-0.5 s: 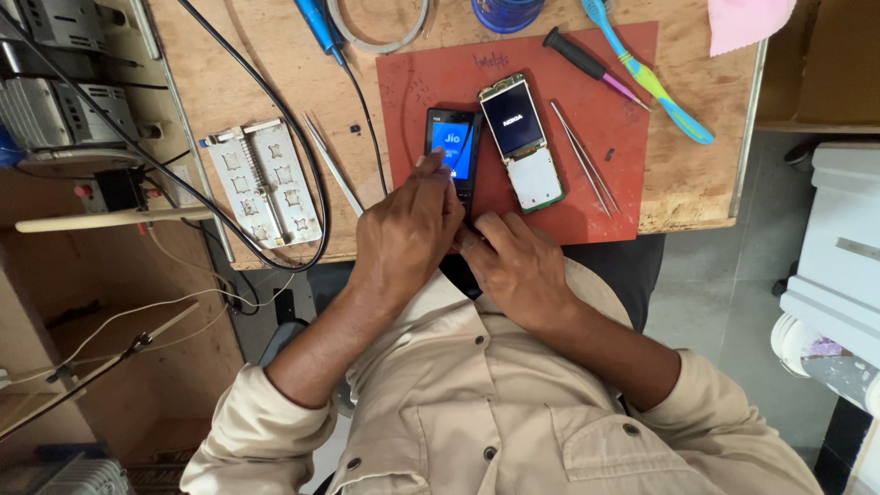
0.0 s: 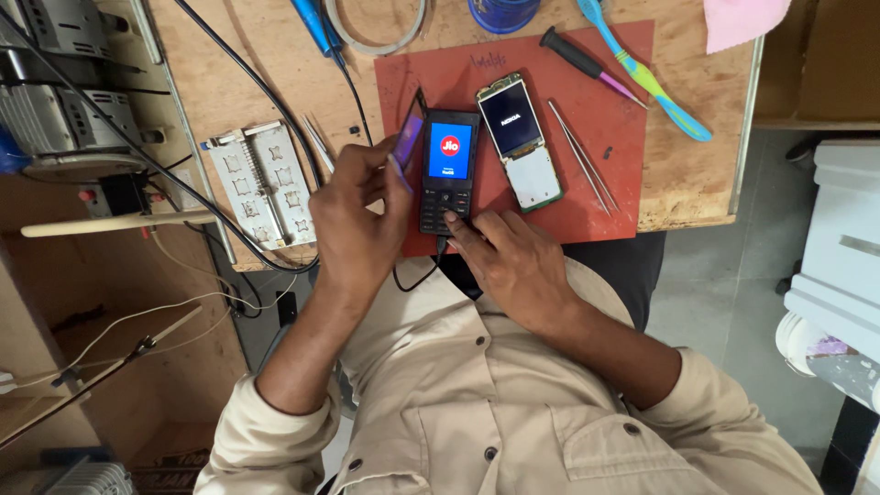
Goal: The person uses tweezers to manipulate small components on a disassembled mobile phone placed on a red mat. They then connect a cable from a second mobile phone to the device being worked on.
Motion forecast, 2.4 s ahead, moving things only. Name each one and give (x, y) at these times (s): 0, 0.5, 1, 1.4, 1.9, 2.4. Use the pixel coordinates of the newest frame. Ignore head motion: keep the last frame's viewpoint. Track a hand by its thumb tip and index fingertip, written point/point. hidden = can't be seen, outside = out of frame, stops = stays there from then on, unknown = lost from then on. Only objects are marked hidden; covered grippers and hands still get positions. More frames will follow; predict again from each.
black-framed phone screen cover: (410, 133) (386, 152) (408, 211) hidden hidden hidden
pink cloth: (744, 21) (744, 21) (785, 5) (464, 148) (418, 147) (442, 121)
left hand: (399, 158)/(387, 155) (361, 182)/(356, 184) (371, 223)/(371, 212) (418, 286)/(423, 279) (423, 283)/(426, 274) (421, 282)/(437, 253)
right hand: (458, 253)/(447, 216) (523, 186)/(522, 164) outside (507, 163)/(493, 152) (476, 165)/(451, 150) (485, 150)/(472, 143)

